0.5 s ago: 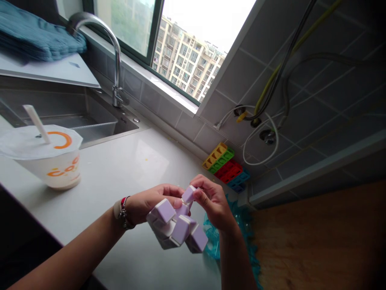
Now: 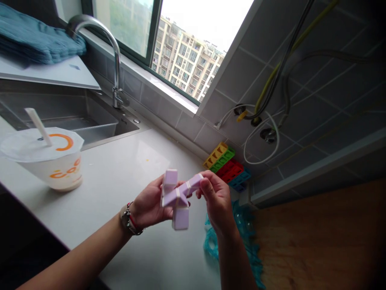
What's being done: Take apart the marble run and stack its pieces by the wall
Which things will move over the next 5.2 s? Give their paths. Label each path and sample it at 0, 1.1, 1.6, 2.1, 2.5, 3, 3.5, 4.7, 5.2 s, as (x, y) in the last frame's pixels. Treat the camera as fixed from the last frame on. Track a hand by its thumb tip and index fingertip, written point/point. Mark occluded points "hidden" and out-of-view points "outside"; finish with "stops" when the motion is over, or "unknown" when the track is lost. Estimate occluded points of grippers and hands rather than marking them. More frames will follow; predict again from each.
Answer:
purple and white snake puzzle: (180, 197) (159, 179) (157, 179) (158, 175) (160, 174) (157, 177) (159, 173) (182, 177) (182, 171)
right hand: (202, 180)/(196, 184) (183, 185)/(181, 174) (190, 180)/(179, 192) (192, 182)/(183, 199) (176, 189)/(183, 179) (179, 185)/(181, 179) (182, 186)/(183, 185) (186, 182)/(194, 165) (185, 182)/(191, 173)

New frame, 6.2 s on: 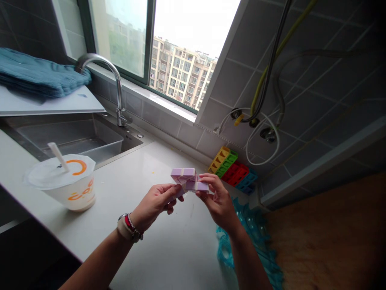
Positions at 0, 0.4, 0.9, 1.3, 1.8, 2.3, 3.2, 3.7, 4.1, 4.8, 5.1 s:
purple and white snake puzzle: (187, 180) (186, 184) (187, 191) (190, 190) (186, 179) (185, 178) (187, 175) (184, 180) (182, 178) (170, 186) (172, 204)
left hand: (181, 185)/(183, 199) (178, 183)/(180, 188) (180, 190)/(182, 182) (168, 184)/(191, 188) (187, 187)/(184, 176) (183, 185)/(179, 178) (187, 197)/(186, 200) (187, 197)/(190, 219) (183, 190)/(187, 216) (178, 191)/(182, 186) (184, 203)/(185, 181)
right hand: (198, 192)/(198, 184) (197, 195)/(198, 186) (200, 202)/(199, 190) (210, 185)/(207, 177) (189, 198)/(187, 192) (185, 198)/(186, 190) (186, 199)/(185, 198) (183, 203)/(184, 210) (181, 201)/(182, 207) (191, 188)/(186, 192) (185, 195)/(178, 200)

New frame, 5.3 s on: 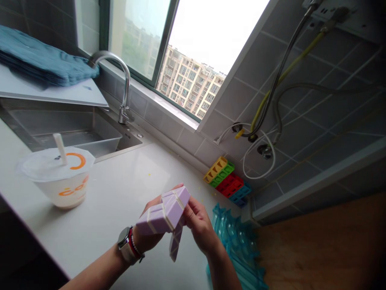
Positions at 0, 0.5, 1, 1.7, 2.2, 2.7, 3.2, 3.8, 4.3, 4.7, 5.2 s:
purple and white snake puzzle: (169, 214) (163, 191) (160, 190) (156, 188) (153, 183) (162, 191) (173, 190) (161, 181) (157, 179) (155, 179) (168, 184)
left hand: (181, 211)/(182, 188) (173, 197)/(183, 192) (176, 199)/(184, 192) (176, 195)/(181, 188) (173, 193)/(178, 184) (185, 204)/(188, 192) (179, 191)/(184, 187) (176, 189)/(176, 178) (173, 185)/(173, 176) (172, 186)/(171, 176) (176, 192)/(177, 189)
right hand: (183, 204)/(175, 210) (176, 207)/(169, 199) (171, 211)/(166, 202) (175, 207)/(177, 195) (206, 192)/(184, 215) (199, 194)/(185, 217) (190, 198)/(180, 199) (203, 192)/(191, 201) (219, 188)/(210, 187) (209, 187)/(207, 189) (200, 192)/(201, 186)

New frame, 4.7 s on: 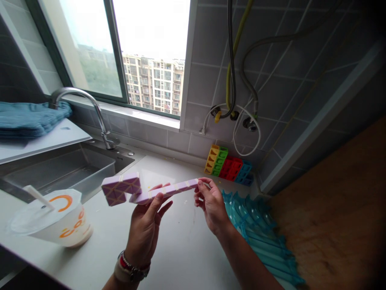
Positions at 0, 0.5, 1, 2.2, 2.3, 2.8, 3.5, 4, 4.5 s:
purple and white snake puzzle: (142, 193) (156, 193) (182, 200) (175, 209) (176, 206) (186, 203) (190, 195) (184, 199) (190, 205)
left hand: (160, 194)/(160, 184) (165, 198)/(169, 194) (180, 205)/(185, 215) (176, 207)/(187, 214) (177, 207)/(187, 214) (187, 214)/(191, 215) (176, 215)/(183, 201) (177, 210)/(183, 198) (183, 219)/(186, 207)
right hand: (199, 181)/(200, 183) (193, 188)/(194, 182) (182, 199)/(181, 201) (183, 211)/(178, 197) (183, 210)/(179, 197) (194, 188)/(191, 205) (187, 194)/(188, 209) (184, 193)/(184, 205) (188, 199)/(190, 218)

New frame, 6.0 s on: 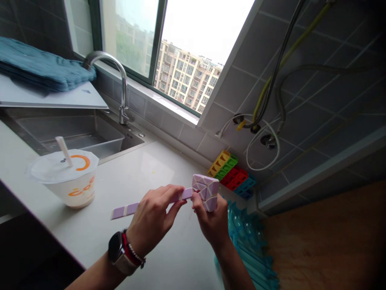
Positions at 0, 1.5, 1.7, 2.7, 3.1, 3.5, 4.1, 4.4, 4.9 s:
purple and white snake puzzle: (190, 195) (194, 198) (198, 200) (187, 217) (192, 235) (193, 222) (201, 217) (186, 217) (184, 221)
left hand: (184, 201)/(186, 194) (188, 204)/(189, 194) (192, 211)/(196, 197) (191, 202)/(201, 216) (196, 216)/(203, 241) (198, 203)/(204, 212) (194, 205)/(197, 206) (183, 191)/(183, 187) (184, 194)/(179, 194)
right hand: (194, 195)/(196, 203) (203, 201)/(212, 196) (205, 198)/(207, 196) (198, 202)/(199, 201) (214, 217)/(212, 204) (204, 188)/(200, 200) (205, 188)/(201, 199) (183, 207)/(184, 215) (181, 205)/(178, 217)

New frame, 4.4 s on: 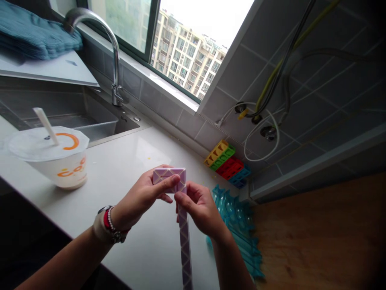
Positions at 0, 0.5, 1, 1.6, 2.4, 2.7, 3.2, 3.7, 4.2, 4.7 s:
purple and white snake puzzle: (181, 201) (179, 205) (183, 210) (181, 204) (179, 206) (176, 206) (170, 213) (161, 221) (146, 220) (144, 222)
left hand: (179, 176)/(179, 173) (180, 179)/(175, 180) (177, 176)/(171, 188) (171, 176)/(169, 192) (174, 181)/(179, 180) (175, 175)/(177, 182) (175, 181)/(173, 182) (178, 185)/(168, 191) (173, 182)/(161, 188) (170, 185)/(166, 190)
right hand: (179, 192)/(179, 199) (176, 190)/(174, 201) (175, 188)/(176, 191) (171, 196)/(176, 194) (174, 186)/(170, 196) (165, 192)/(168, 193) (168, 185)/(162, 193) (177, 185)/(160, 196) (157, 191)/(157, 201) (150, 198)/(153, 201)

